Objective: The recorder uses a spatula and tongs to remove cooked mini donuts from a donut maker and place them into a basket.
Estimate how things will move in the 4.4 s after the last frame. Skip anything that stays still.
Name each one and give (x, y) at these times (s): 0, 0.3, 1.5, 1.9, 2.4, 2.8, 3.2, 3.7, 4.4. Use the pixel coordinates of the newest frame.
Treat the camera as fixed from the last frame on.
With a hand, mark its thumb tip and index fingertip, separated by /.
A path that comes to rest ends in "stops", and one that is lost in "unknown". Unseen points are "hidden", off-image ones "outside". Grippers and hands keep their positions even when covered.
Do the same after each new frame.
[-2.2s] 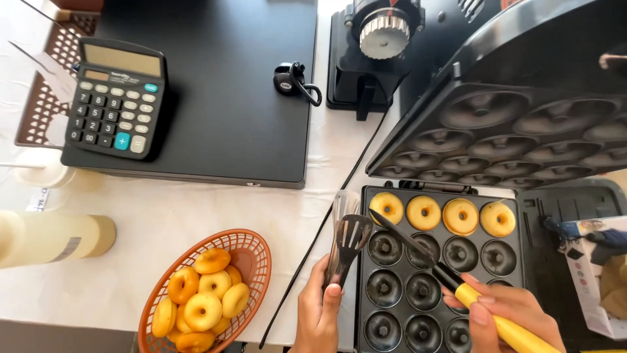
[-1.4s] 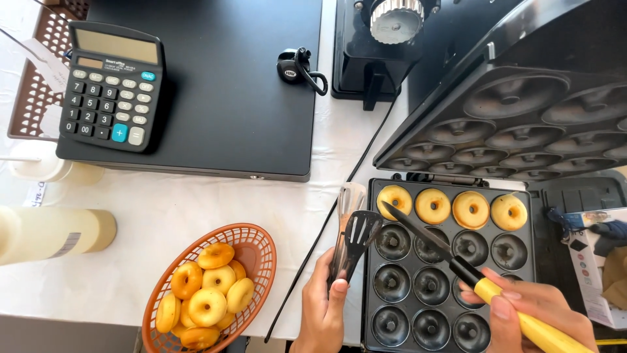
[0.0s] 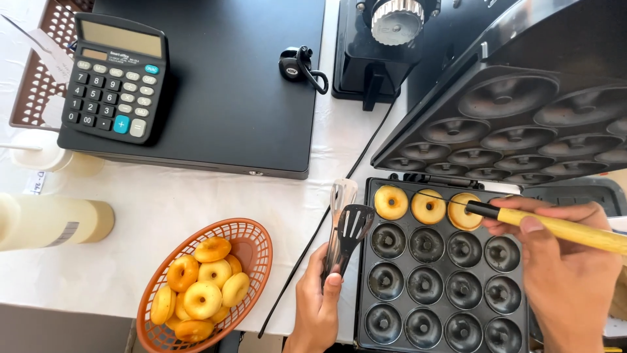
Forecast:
yellow-handled spatula: (482, 209) (484, 213) (505, 218) (501, 231) (497, 241) (495, 248) (492, 250) (476, 266) (463, 289)
left hand: (336, 271)/(334, 245) (334, 270)/(331, 244) (332, 270)/(330, 245) (332, 270)/(331, 246) (334, 270)/(333, 245) (335, 271)/(333, 244) (334, 270)/(333, 244) (336, 272)/(333, 246) (348, 279)/(340, 246)
right hand: (532, 215)/(541, 217) (534, 218)/(545, 217) (565, 224)/(576, 219) (561, 239)/(567, 252) (554, 253)/(560, 274) (552, 264)/(560, 282) (545, 270)/(558, 283) (511, 289)/(505, 278) (480, 313)/(486, 312)

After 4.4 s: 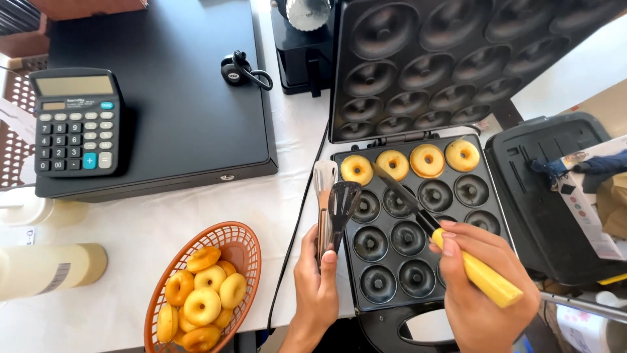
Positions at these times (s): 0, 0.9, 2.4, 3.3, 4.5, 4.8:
metal slotted tongs: (331, 222) (323, 219) (324, 224) (323, 227) (317, 235) (321, 241)
yellow-handled spatula: (427, 224) (399, 235) (399, 242) (422, 237) (446, 194) (450, 195)
left hand: (331, 249)/(323, 226) (317, 253)/(322, 225) (316, 254)/(322, 230) (317, 258)/(319, 230) (319, 267)/(317, 239) (324, 270)/(321, 242)
right hand: (446, 240)/(450, 237) (404, 257)/(412, 261) (408, 264)/(410, 268) (448, 258)/(458, 249) (481, 186)/(484, 184) (484, 187)/(492, 184)

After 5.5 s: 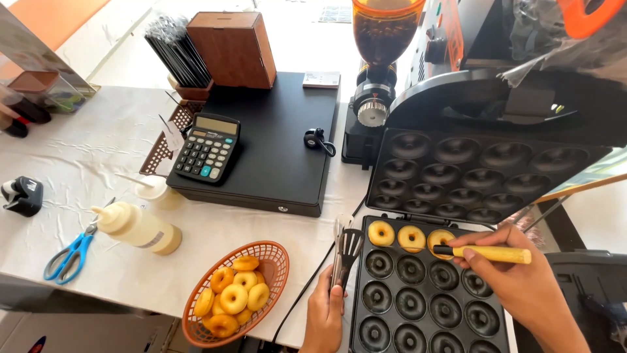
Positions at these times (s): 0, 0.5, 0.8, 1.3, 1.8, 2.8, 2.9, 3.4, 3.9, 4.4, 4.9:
right hand: (472, 250)/(481, 247) (473, 253)/(483, 252) (473, 252)/(483, 251) (475, 249)/(482, 247) (476, 250)/(480, 248) (461, 260)/(473, 255) (462, 261)/(475, 257) (460, 257)/(471, 252) (460, 254)/(468, 250) (458, 259)/(468, 254) (463, 263)/(474, 262)

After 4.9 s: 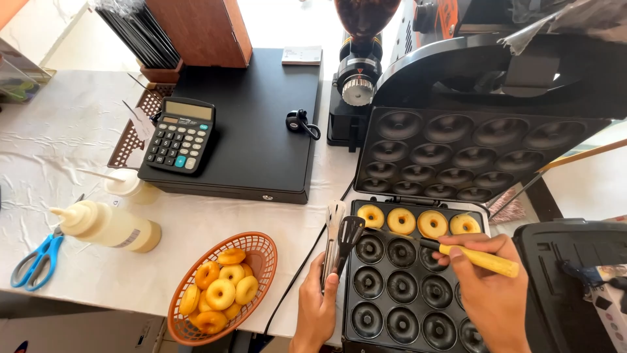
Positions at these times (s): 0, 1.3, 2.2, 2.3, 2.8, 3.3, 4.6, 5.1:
yellow-handled spatula: (430, 244) (433, 244) (419, 248) (417, 248) (413, 242) (411, 243) (434, 254) (438, 255)
right hand: (457, 249)/(469, 248) (460, 251)/(473, 247) (436, 261)/(455, 253) (432, 264)/(450, 255) (431, 253)/(445, 245) (429, 253)/(442, 245) (465, 261)/(473, 262) (468, 261)/(480, 263)

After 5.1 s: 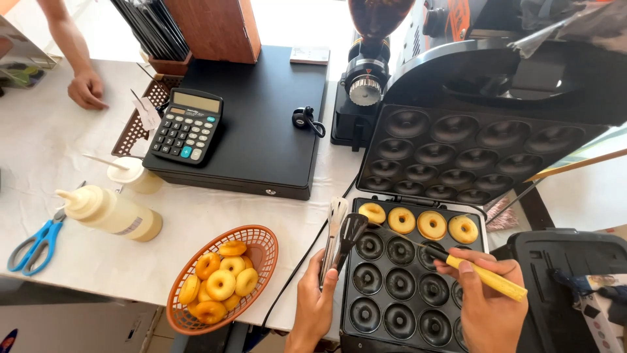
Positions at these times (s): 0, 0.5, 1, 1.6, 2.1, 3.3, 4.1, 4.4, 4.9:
metal slotted tongs: (340, 244) (355, 255) (367, 256) (383, 246) (381, 258) (359, 276) (374, 303) (361, 310) (242, 312)
yellow-handled spatula: (437, 254) (457, 254) (452, 252) (461, 245) (464, 246) (464, 261) (466, 252) (455, 247) (323, 239)
golden mini donut: (372, 214) (381, 214) (388, 220) (391, 206) (390, 214) (395, 232) (396, 233) (381, 233) (266, 244)
left hand: (335, 268)/(330, 252) (338, 278)/(351, 296) (349, 281)/(359, 294) (376, 269)/(366, 256) (369, 283)/(363, 267) (346, 302)/(342, 282) (375, 330)/(354, 291) (358, 349)/(334, 299) (247, 340)/(227, 307)
right hand: (467, 261)/(478, 262) (488, 268)/(500, 265) (478, 267)/(482, 264) (494, 257)/(481, 248) (515, 250)/(496, 248) (506, 267)/(491, 257) (506, 255)/(495, 252) (491, 246)/(479, 245) (352, 228)/(344, 229)

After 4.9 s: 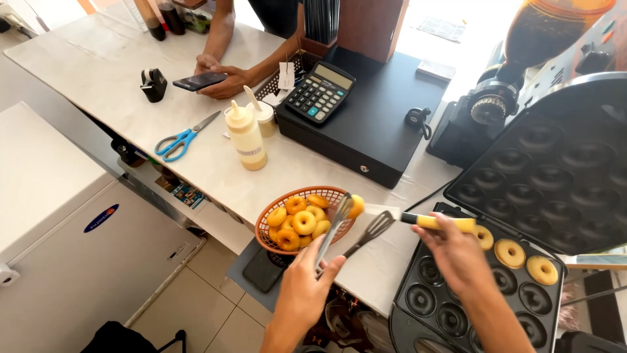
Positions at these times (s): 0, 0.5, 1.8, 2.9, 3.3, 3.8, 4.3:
metal slotted tongs: (339, 238) (308, 228) (325, 230) (307, 220) (357, 229) (396, 227) (398, 230)
yellow-handled spatula: (409, 218) (379, 216) (391, 221) (405, 227) (577, 308) (572, 302) (569, 292)
golden mini donut: (354, 206) (329, 212) (334, 217) stops
left hand: (342, 257)/(322, 233) (303, 244)/(295, 233) (324, 246)/(306, 228) (305, 243)/(293, 219) (345, 252)/(345, 242) (389, 250)/(391, 238) (395, 248)/(388, 235)
right hand: (443, 216)/(431, 217) (403, 214)/(397, 212) (413, 218)/(408, 218) (422, 247)/(421, 237) (624, 344)/(623, 337) outside/(614, 318) (617, 310)/(603, 304)

